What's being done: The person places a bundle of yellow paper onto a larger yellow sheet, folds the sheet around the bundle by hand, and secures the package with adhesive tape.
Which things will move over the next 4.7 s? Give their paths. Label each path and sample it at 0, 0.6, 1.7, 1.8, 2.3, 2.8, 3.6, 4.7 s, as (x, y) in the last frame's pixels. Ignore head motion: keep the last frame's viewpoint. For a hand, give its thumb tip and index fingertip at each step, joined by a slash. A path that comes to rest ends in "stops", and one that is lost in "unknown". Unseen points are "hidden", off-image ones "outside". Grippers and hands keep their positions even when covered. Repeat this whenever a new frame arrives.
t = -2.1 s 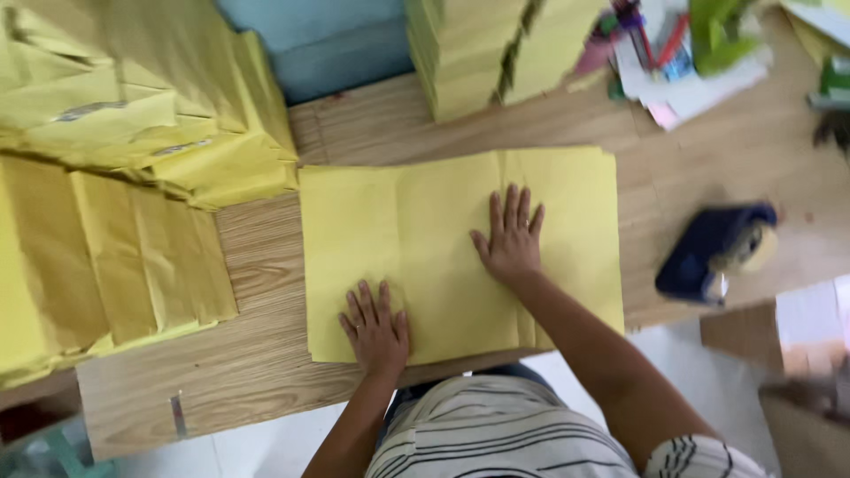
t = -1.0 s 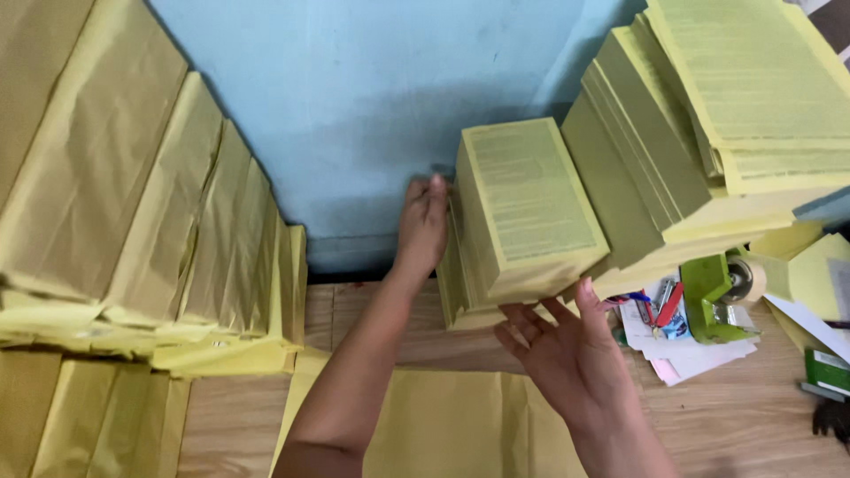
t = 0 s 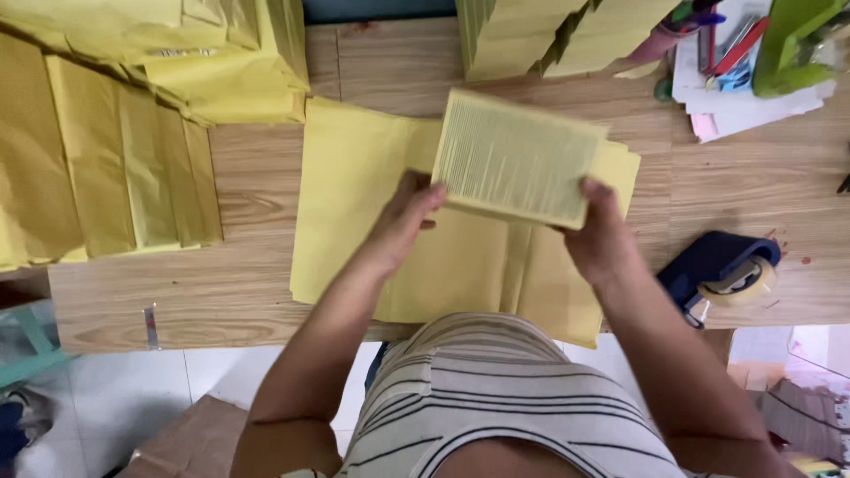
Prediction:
bundle of printed yellow paper: (518, 159) (455, 194) (449, 253) (450, 252) (449, 257) (455, 251) (410, 251) (410, 251)
bundle of printed yellow paper: hidden hidden (453, 191) (453, 191) (453, 191) (472, 184) (437, 166) (437, 166)
large yellow wrapping sheet: (458, 232) (458, 232) (458, 232) (458, 232) (458, 232) (458, 232) (472, 215) (439, 226)
left hand: (439, 188)/(436, 189) (407, 212)/(407, 197) (410, 237)/(395, 208) (412, 235)/(399, 204) (422, 205)/(403, 161) (506, 149)/(474, 172) (475, 240)/(469, 195) (465, 298)/(461, 270)
right hand: (586, 181)/(565, 162) (498, 201)/(511, 183) (488, 253)/(507, 227) (486, 246)/(504, 221) (482, 292)/(485, 290) (450, 293)/(454, 300) (560, 305)/(606, 305) (438, 261)/(433, 174)

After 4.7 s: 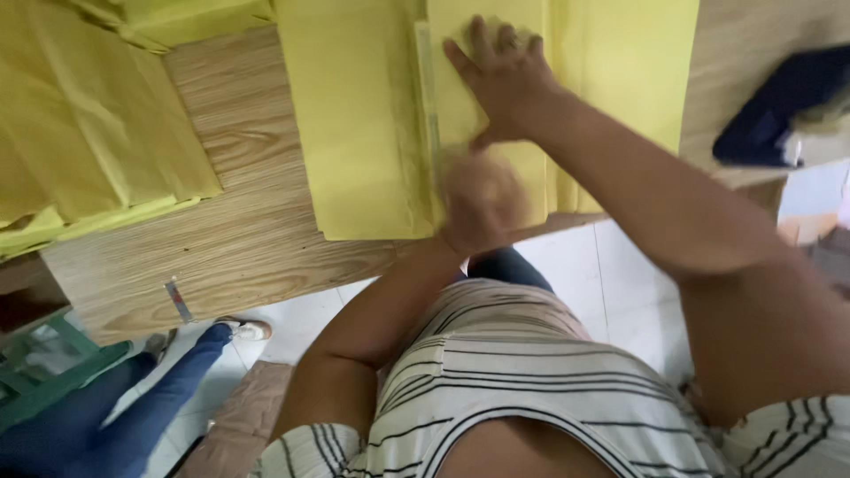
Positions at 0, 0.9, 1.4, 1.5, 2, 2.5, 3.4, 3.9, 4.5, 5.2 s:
large yellow wrapping sheet: (465, 113) (458, 136) (454, 123) (462, 120) (483, 106) (485, 105) (489, 102) (482, 100) (480, 93) (479, 113)
strip of clear tape: hidden hidden hidden hidden hidden hidden hidden (638, 130) (577, 117) (509, 103)
left hand: (519, 184)/(507, 152) (389, 219)/(392, 196) (376, 125)/(350, 149) (432, 121)/(427, 143) (517, 97)/(517, 84) (537, 117)/(513, 116) (516, 128)/(538, 74) (516, 127)/(524, 57) (517, 131)/(518, 74) outside
right hand: (472, 154)/(448, 39) (477, 161)/(452, 44) (462, 149)/(468, 48) (461, 149)/(468, 51) (523, 106)/(516, 17) outside (833, 165)/(808, 167) (659, 120)/(662, 122) (538, 87)/(562, 78) outside

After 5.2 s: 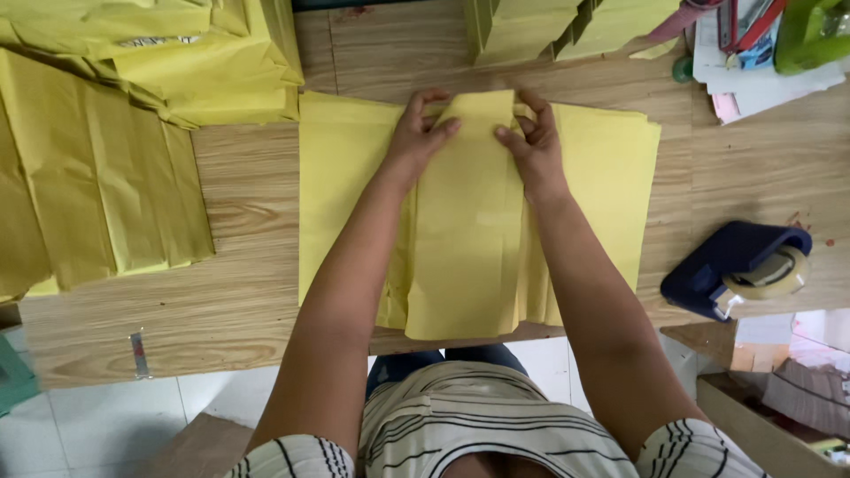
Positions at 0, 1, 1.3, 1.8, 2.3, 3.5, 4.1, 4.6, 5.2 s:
large yellow wrapping sheet: (467, 219) (471, 220) (465, 231) (468, 235) (483, 245) (467, 250) (483, 245) (489, 238) (482, 246)
strip of clear tape: hidden hidden hidden hidden hidden (475, 174) (466, 246) (459, 300) (462, 312)
left hand: (457, 126)/(441, 93) (455, 144)/(442, 129) (449, 124)/(446, 111) (465, 158)/(462, 142) (472, 168)/(466, 165) (458, 168)/(477, 156) (540, 250)/(533, 209) (451, 266)/(428, 241) (497, 183)/(493, 185)
right hand: (496, 133)/(521, 99) (496, 137)/(511, 93) (481, 151)/(484, 134) (473, 157)/(481, 143) (765, 329)/(778, 346) (478, 182)/(474, 196) (423, 276)/(420, 270) (505, 259)/(546, 229) (525, 195)/(521, 198)

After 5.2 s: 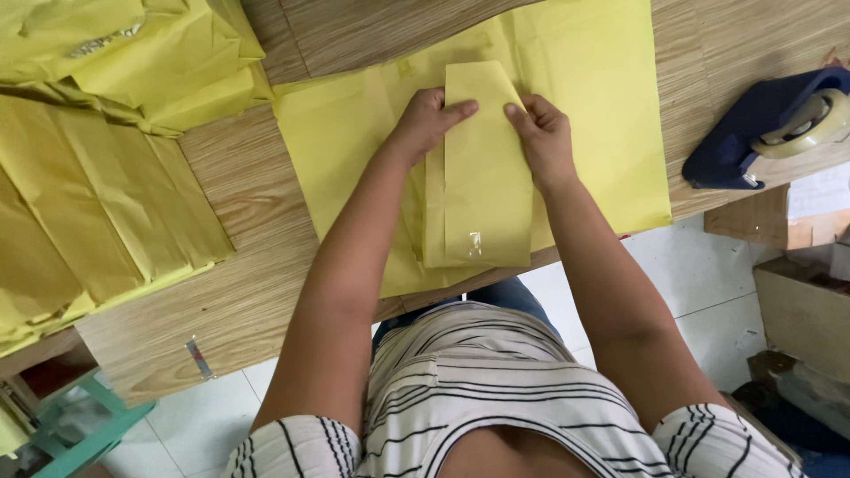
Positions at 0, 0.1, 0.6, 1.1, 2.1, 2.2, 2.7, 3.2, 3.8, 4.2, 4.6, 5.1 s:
large yellow wrapping sheet: (478, 173) (478, 171) (479, 190) (478, 196) (481, 200) (480, 201) (487, 217) (478, 206) (384, 201) (204, 156) outside outside
strip of clear tape: hidden hidden hidden hidden hidden (565, 96) (483, 150) hidden hidden hidden hidden hidden
left hand: (476, 101)/(475, 105) (478, 100)/(473, 107) (454, 107)/(449, 78) (471, 137)/(467, 125) (470, 136)/(472, 88) (471, 139)/(474, 83) (485, 145)/(479, 142) (458, 165)/(443, 123) (295, 229)/(253, 196) outside outside (164, 225)/(164, 242)
right hand: (509, 105)/(506, 110) (506, 98)/(511, 116) (492, 125)/(497, 113) (483, 135)/(492, 117) (634, 139)/(638, 144) (565, 107)/(566, 111) (486, 157)/(484, 173) (523, 153)/(526, 169) (388, 199)/(391, 183) (21, 175)/(40, 159) outside outside

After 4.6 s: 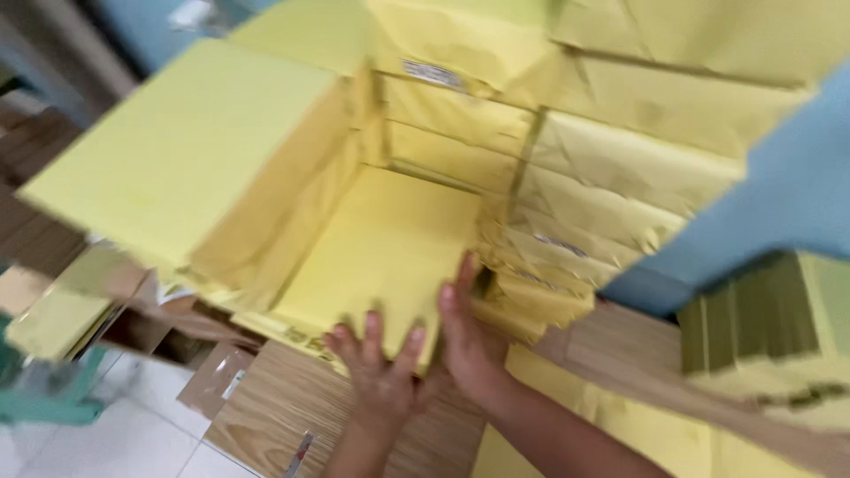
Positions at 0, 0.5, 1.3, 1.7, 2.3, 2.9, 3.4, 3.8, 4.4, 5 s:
large yellow wrapping sheet: (379, 259) (338, 261) (338, 261) (338, 261) hidden hidden hidden hidden hidden hidden
bundle of printed yellow paper: (823, 303) (823, 303) outside outside outside outside outside stops
bundle of printed yellow paper: hidden hidden hidden hidden hidden hidden hidden (814, 342) (792, 340) outside
left hand: (446, 389)/(416, 332) (571, 412)/(552, 416) (695, 309)/(705, 325) (668, 459)/(651, 443) outside/(619, 473) outside/(615, 472) (713, 352)/(674, 322) (743, 289)/(701, 275) (741, 314)/(703, 319) (746, 464)/(687, 436)
right hand: (457, 288)/(474, 260) (768, 409)/(732, 399) outside/(844, 396) outside outside outside (813, 423)/(810, 404) (768, 388)/(780, 378) (820, 393)/(773, 398) outside

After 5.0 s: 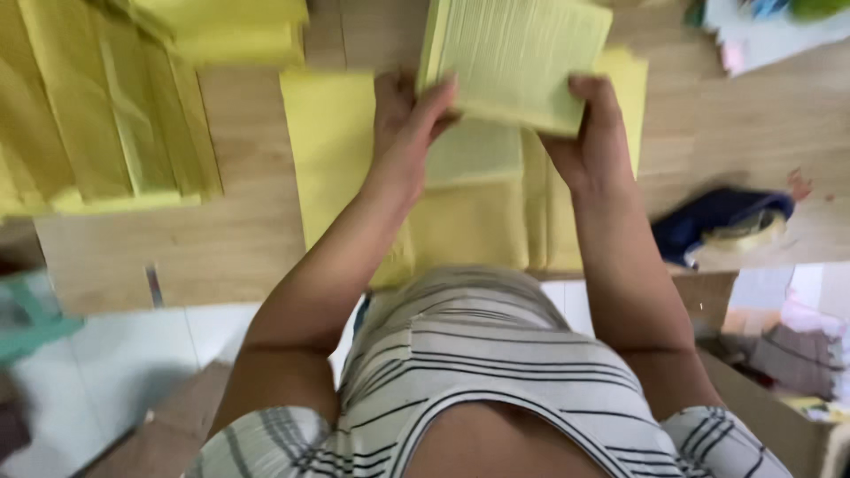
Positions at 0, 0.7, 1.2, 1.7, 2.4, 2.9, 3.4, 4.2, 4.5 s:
bundle of printed yellow paper: (515, 60) (467, 209) (476, 209) (541, 190) stops
large yellow wrapping sheet: (465, 193) (465, 193) (465, 193) (465, 193) (491, 153) (458, 160) (453, 179) (447, 217) (438, 212)
left hand: (442, 87)/(416, 83) (439, 231)/(423, 220) (428, 252)/(418, 189) (438, 228)/(417, 170) (510, 187)/(504, 136) (465, 165)/(445, 160) (455, 167)/(430, 159) (449, 287)/(449, 278) (336, 230)/(348, 225)
right hand: (581, 102)/(563, 80) (512, 207)/(522, 191) (510, 238)/(525, 215) (552, 247)/(580, 220) (587, 244)/(637, 240) (464, 260)/(447, 243) (470, 206)/(470, 123) (474, 209)/(455, 118) (467, 214)/(454, 115)

